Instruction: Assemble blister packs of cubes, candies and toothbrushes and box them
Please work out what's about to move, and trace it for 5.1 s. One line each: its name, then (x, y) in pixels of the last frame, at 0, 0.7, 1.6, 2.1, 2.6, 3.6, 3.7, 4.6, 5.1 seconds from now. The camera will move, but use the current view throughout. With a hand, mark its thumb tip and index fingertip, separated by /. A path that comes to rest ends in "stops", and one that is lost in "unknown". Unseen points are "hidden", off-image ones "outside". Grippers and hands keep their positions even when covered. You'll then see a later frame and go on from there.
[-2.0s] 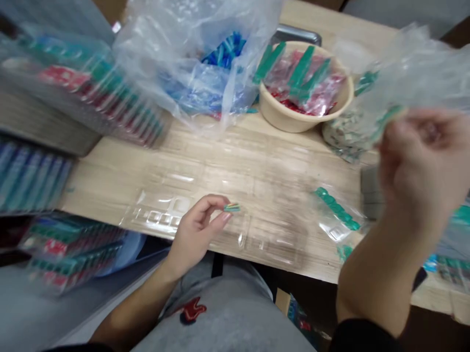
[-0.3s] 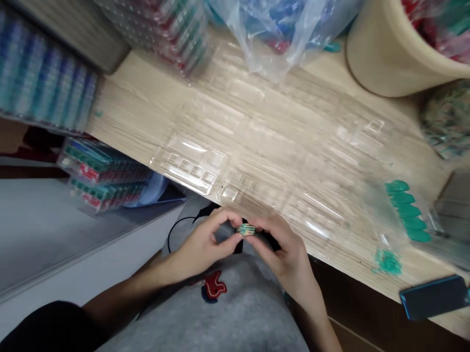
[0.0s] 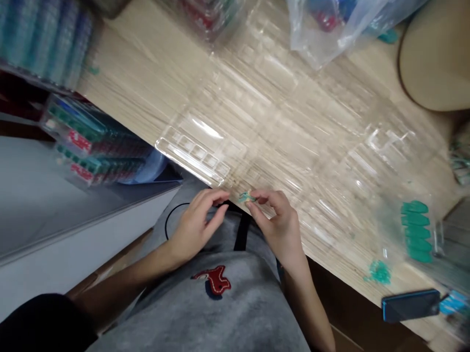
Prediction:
stack of small green and tan squares: (245, 198) (240, 187) (242, 192) stops
stack of small green and tan squares: hidden hidden hidden hidden outside (436, 292) (427, 292) (396, 274) (400, 284)
left hand: (226, 206)/(233, 198) (227, 202)/(238, 193) (256, 215)/(274, 203) (266, 211)/(273, 200) (268, 214)/(274, 202) (420, 286)/(447, 301) (417, 288)/(433, 301) (390, 261)/(386, 261) (403, 289)/(408, 293)
right hand: (248, 202)/(247, 197) (245, 190)/(241, 188) unknown

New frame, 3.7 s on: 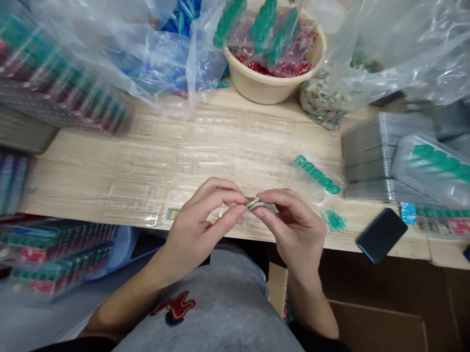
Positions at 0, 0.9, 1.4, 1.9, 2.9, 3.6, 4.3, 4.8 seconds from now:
stack of small green and tan squares: (254, 203) (250, 204) (252, 209) (245, 208) (271, 230) (245, 222) (235, 219) (242, 219)
left hand: (238, 204)/(246, 205) (233, 198)/(234, 200) (240, 210)/(246, 211) (239, 213)/(242, 209) (265, 231)/(272, 226) (225, 228)/(228, 224) (223, 220)/(228, 219) (217, 211)/(228, 208)
right hand: (250, 210)/(253, 199) (252, 213)/(260, 202) (249, 213)/(258, 207) (266, 210)/(264, 196) (284, 227)/(299, 197) (244, 226)/(241, 220) (240, 218)/(232, 215) (370, 79)/(361, 93)

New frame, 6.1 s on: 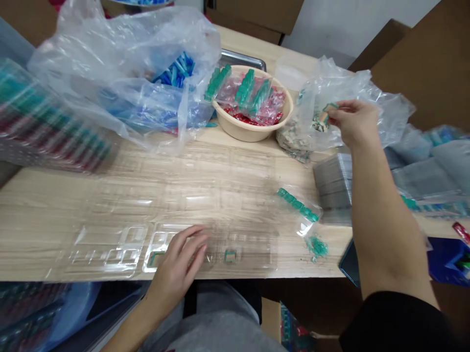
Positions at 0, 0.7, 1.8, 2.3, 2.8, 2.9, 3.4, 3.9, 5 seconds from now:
stack of small green and tan squares: (328, 111) (283, 258) (252, 262) (252, 269) (250, 264) (248, 258) (223, 214) (217, 205) (204, 255)
left hand: (200, 245)/(209, 237) (246, 238)/(250, 242) (238, 245)/(243, 249) (241, 249)/(245, 250) (249, 252)/(250, 244) (247, 249)/(249, 241) (218, 220)/(218, 218) (214, 216)/(213, 213) (217, 247)/(218, 238)
right hand: (335, 103)/(328, 113) (271, 242)/(277, 231) (254, 248)/(257, 239) (256, 254)/(258, 249) (255, 247)/(257, 246) (253, 247)/(255, 246) (352, 101)/(318, 122) unknown

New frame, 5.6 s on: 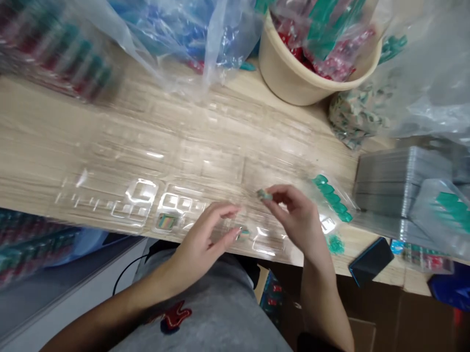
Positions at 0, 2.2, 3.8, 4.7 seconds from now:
stack of small green and tan squares: (264, 196) (260, 173) stops
stack of small green and tan squares: hidden hidden outside (345, 213)
left hand: (234, 228)/(241, 214) outside (216, 195)/(217, 186) (327, 214)/(304, 214)
right hand: (260, 200)/(261, 196) (409, 297)/(439, 293) outside (369, 227)/(356, 183)

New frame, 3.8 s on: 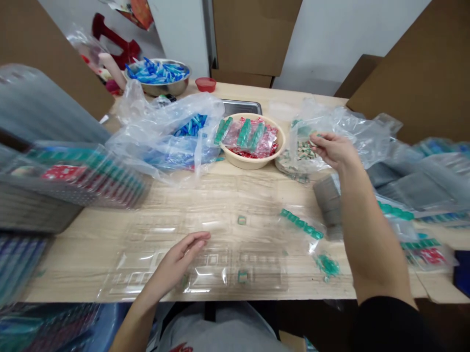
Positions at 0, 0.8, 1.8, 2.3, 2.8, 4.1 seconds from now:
stack of small green and tan squares: (314, 137) (248, 227) (239, 231) (198, 218) (195, 218) (242, 247)
left hand: (206, 241)/(209, 238) (242, 230)/(238, 233) (232, 232)/(235, 229) (194, 216)/(200, 221) (193, 216)/(199, 216) (236, 250)/(237, 246)
right hand: (303, 137)/(310, 140) (250, 229)/(249, 214) (249, 233)/(250, 196) unknown

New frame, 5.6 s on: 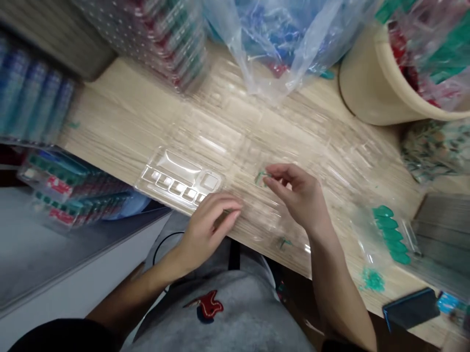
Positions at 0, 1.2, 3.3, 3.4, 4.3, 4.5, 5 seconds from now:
stack of small green and tan squares: (261, 177) (248, 167) (253, 173) stops
stack of small green and tan squares: hidden hidden hidden outside (401, 269) (404, 272) (394, 275)
left hand: (237, 213)/(245, 210) (232, 208)/(243, 205) (268, 221)/(274, 217) (288, 224)/(291, 221) (390, 272)/(360, 255) (379, 261)/(361, 244) (401, 277)/(360, 252)
right hand: (262, 179)/(263, 174) (260, 168)/(256, 164) unknown

